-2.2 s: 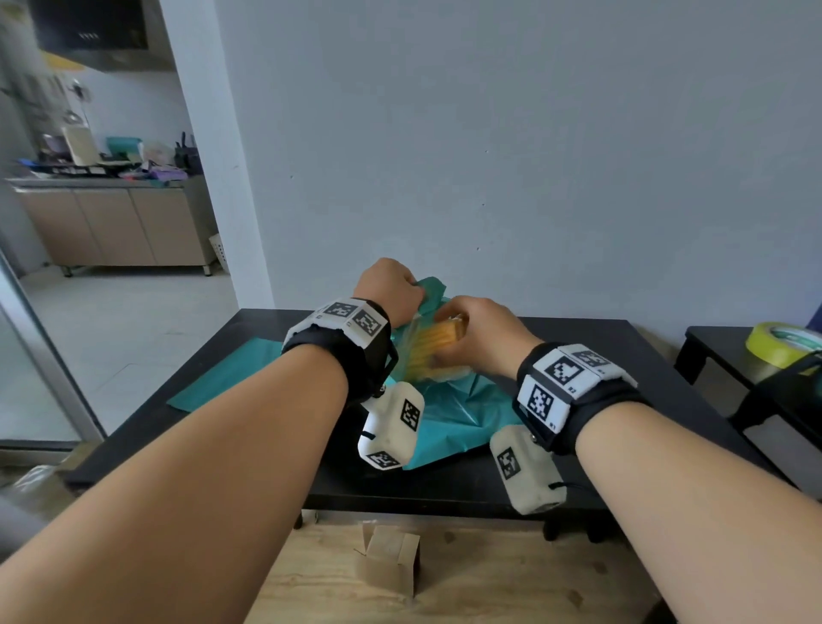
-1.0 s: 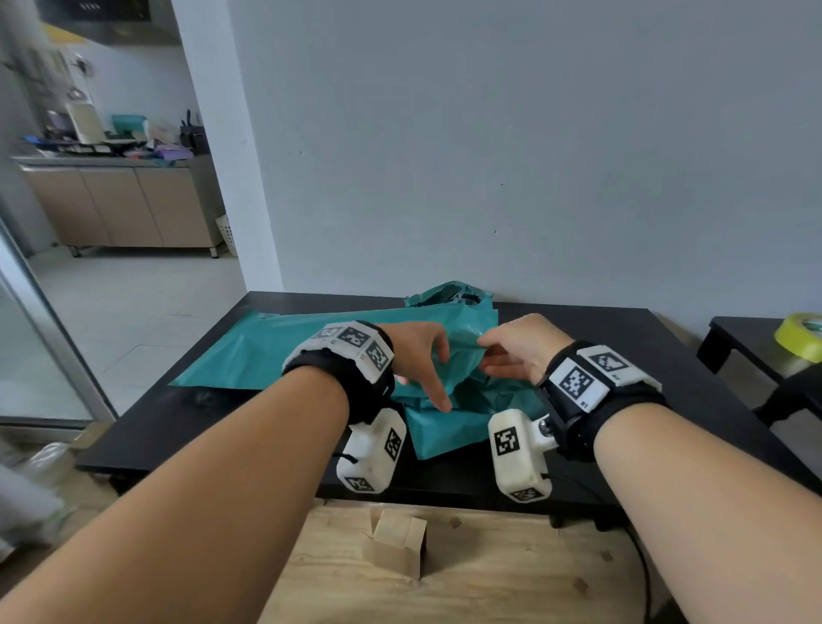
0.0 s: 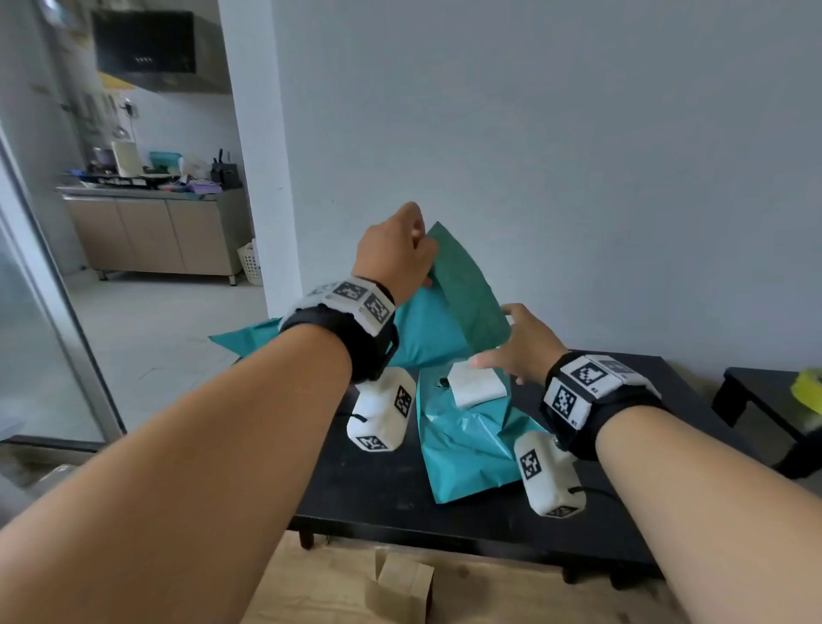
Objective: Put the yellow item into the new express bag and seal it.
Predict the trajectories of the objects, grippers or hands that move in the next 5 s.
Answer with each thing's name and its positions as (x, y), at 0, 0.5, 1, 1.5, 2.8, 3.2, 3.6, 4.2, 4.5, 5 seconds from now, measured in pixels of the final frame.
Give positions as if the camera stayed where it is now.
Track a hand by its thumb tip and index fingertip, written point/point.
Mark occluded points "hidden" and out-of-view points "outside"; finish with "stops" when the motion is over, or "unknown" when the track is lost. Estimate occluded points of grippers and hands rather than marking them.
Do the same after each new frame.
new teal express bag: (414, 328) (354, 221) (311, 228) (441, 322) (407, 438) (427, 436) (419, 445) (417, 452) stops
left hand: (422, 240)/(423, 240) (287, 101)/(293, 106) (248, 59)/(256, 69) (465, 230)/(465, 231) (490, 309)/(500, 317) (511, 337)/(509, 354) (517, 344)/(515, 355) (513, 353)/(510, 350) (510, 349)/(509, 348) (513, 352)/(515, 356)
right hand: (474, 358)/(489, 322) (430, 157)/(424, 154) (412, 119)/(408, 121) (521, 268)/(529, 261) (519, 341)/(515, 333) (524, 339)/(519, 332) (522, 348)/(521, 347) stops

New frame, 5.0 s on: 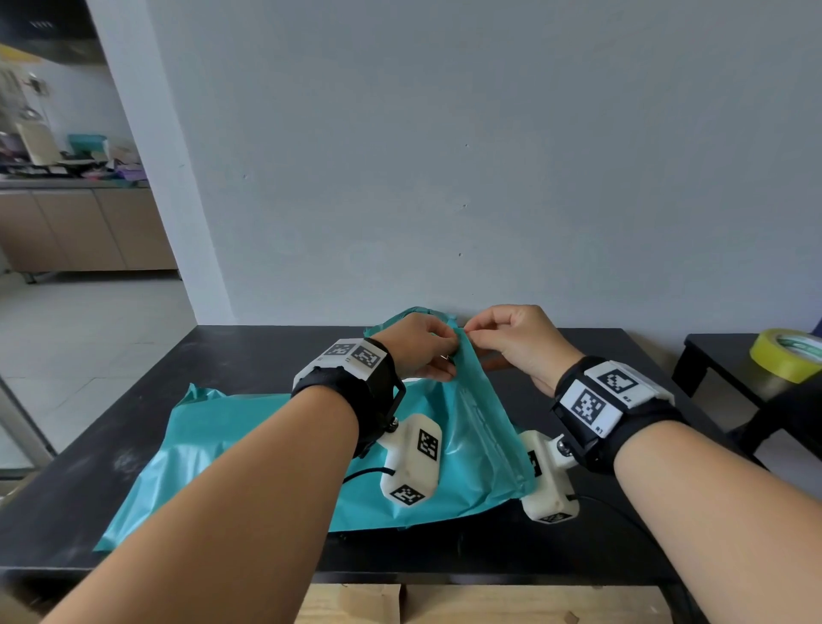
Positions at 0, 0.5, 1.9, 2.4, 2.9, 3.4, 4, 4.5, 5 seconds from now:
new teal express bag: (353, 473) (354, 474) (363, 478) (363, 482) (357, 486) (351, 490) (350, 494) (353, 495) (357, 496)
left hand: (458, 341)/(459, 347) (466, 333)/(454, 331) (472, 351)/(461, 342) (473, 354)/(463, 353) (468, 354)/(461, 353) (463, 359)/(450, 343) (468, 367)/(458, 358) (460, 364)/(459, 350) (464, 374)/(453, 352)
right hand: (464, 339)/(462, 336) (473, 348)/(456, 335) (494, 363)/(484, 358) (487, 373)/(483, 367) (481, 373)/(479, 369) (466, 358)/(455, 348) (467, 367)/(469, 362) stops

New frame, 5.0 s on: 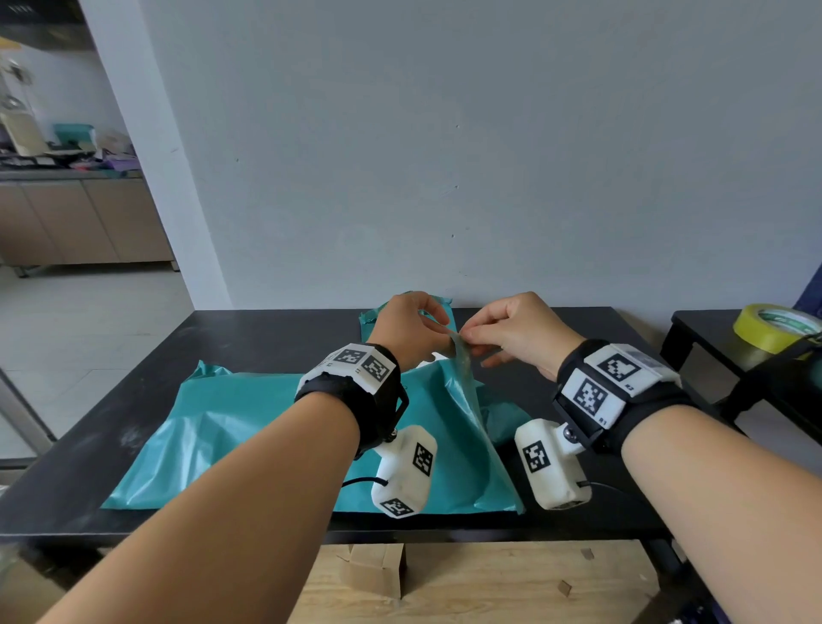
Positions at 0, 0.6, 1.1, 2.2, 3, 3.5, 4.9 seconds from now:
new teal express bag: (356, 463) (358, 466) (281, 403) (243, 420) stops
left hand: (457, 347)/(446, 326) (465, 353)/(464, 344) (420, 311)/(430, 314) (436, 358)/(442, 370) (452, 359)/(449, 370) (458, 359)/(451, 369) (450, 363)/(451, 374)
right hand: (463, 337)/(463, 335) (463, 341)/(464, 341) (457, 320)/(462, 338) (464, 359)/(455, 356) (456, 369)/(456, 371) (456, 372)/(461, 376) (482, 364)/(476, 379)

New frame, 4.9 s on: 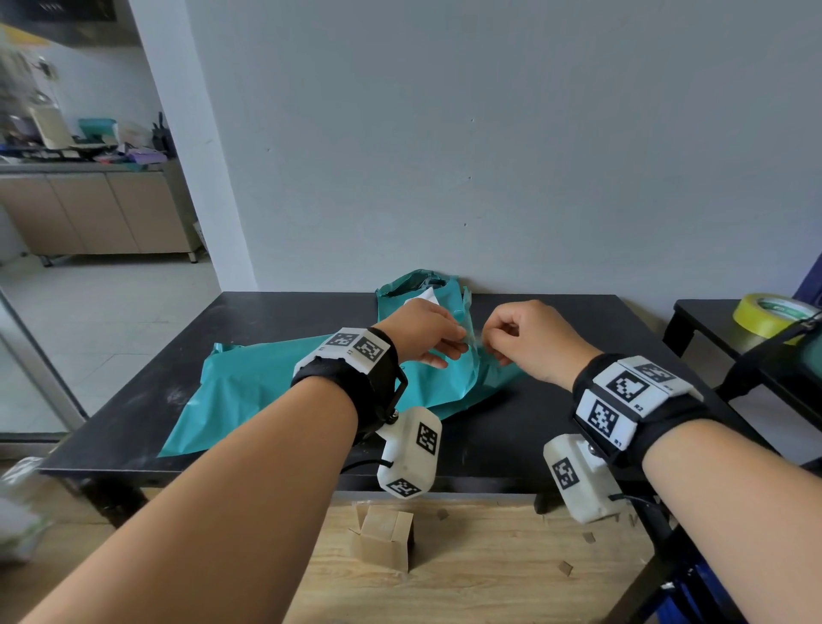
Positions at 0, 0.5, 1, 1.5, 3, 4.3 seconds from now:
new teal express bag: (280, 378) (290, 375) (294, 371) (297, 371) (318, 363) (322, 364)
left hand: (463, 333)/(464, 342) (477, 333)/(468, 337) (478, 335)/(473, 342) (487, 343)/(479, 346) (510, 346)/(502, 336) (528, 339)/(510, 340)
right hand: (492, 335)/(486, 348) (493, 329)/(489, 343) (503, 322)/(503, 335) (486, 337)/(495, 335) (553, 291)/(550, 290) (545, 325)/(547, 329)

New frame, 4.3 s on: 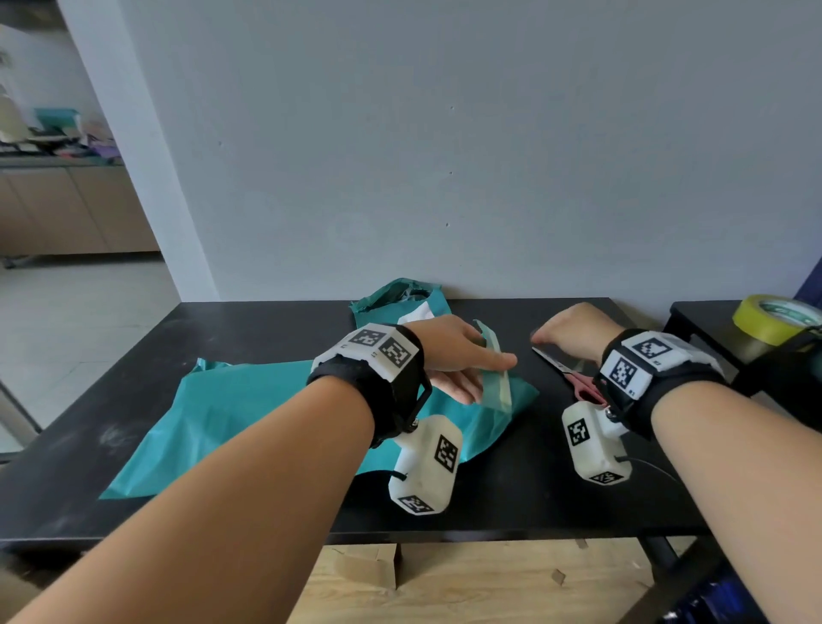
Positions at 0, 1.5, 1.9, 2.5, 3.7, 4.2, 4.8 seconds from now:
new teal express bag: (276, 401) (320, 391) (321, 388) (321, 393) (297, 390) (307, 393) (369, 413)
clear adhesive backing strip: hidden (550, 329) (551, 319) (538, 347) (602, 366) hidden hidden
left hand: (519, 364)/(498, 365) (556, 327)/(536, 329) (543, 325)/(525, 314) (506, 305)/(512, 308) (490, 301)/(506, 302) (495, 344)/(493, 331) (451, 274)/(440, 280)
right hand: (536, 338)/(538, 342) (599, 309)/(593, 298) (554, 334)/(557, 323) (548, 360)/(533, 356) (576, 256)/(567, 255) (506, 331)/(523, 345) (510, 380)/(516, 377)

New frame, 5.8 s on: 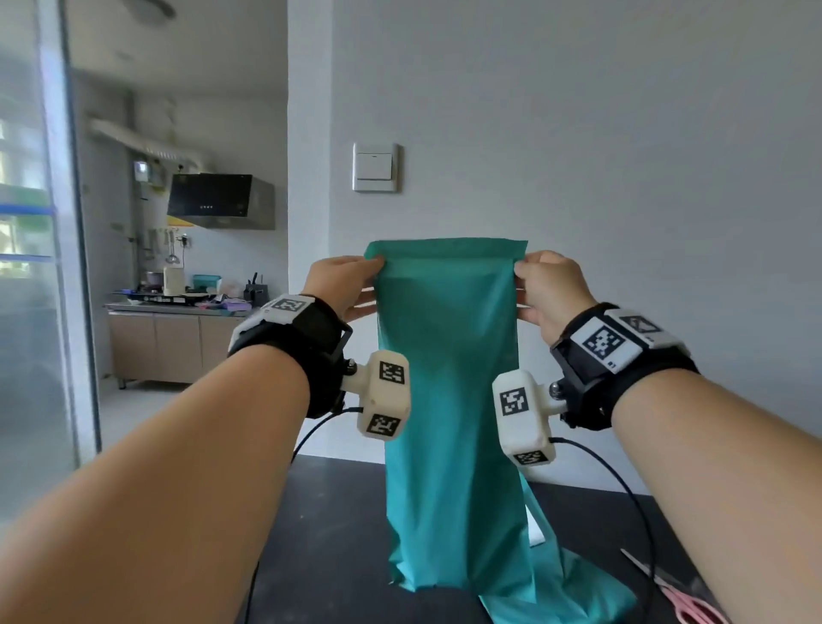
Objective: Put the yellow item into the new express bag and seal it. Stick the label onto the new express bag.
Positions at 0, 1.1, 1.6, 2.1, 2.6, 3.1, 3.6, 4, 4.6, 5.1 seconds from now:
new teal express bag: (452, 418) (438, 476) (432, 495) (433, 499) (431, 506) (412, 507) (399, 432) (407, 572) (407, 572) (439, 592)
white label: (534, 528) (534, 528) (534, 528) (534, 528) (534, 528) (534, 528) (534, 528) (534, 528) (534, 528) (507, 524)
left hand: (385, 261)/(384, 266) (391, 338)/(376, 342) (377, 348)/(381, 349) (406, 394)/(392, 388) (413, 417)/(403, 404) (393, 421)/(383, 407) (344, 421)/(343, 401) (317, 534)/(347, 534) (356, 606)/(373, 516) (450, 547)/(455, 522)
right hand: (516, 271)/(509, 265) (496, 346)/(510, 340) (477, 402)/(478, 377) (483, 396)/(485, 392) (464, 427)/(466, 412) (434, 447)/(437, 423) (437, 438)/(443, 428) (473, 543)/(449, 560) (413, 571)/(426, 530) (527, 547)/(508, 506)

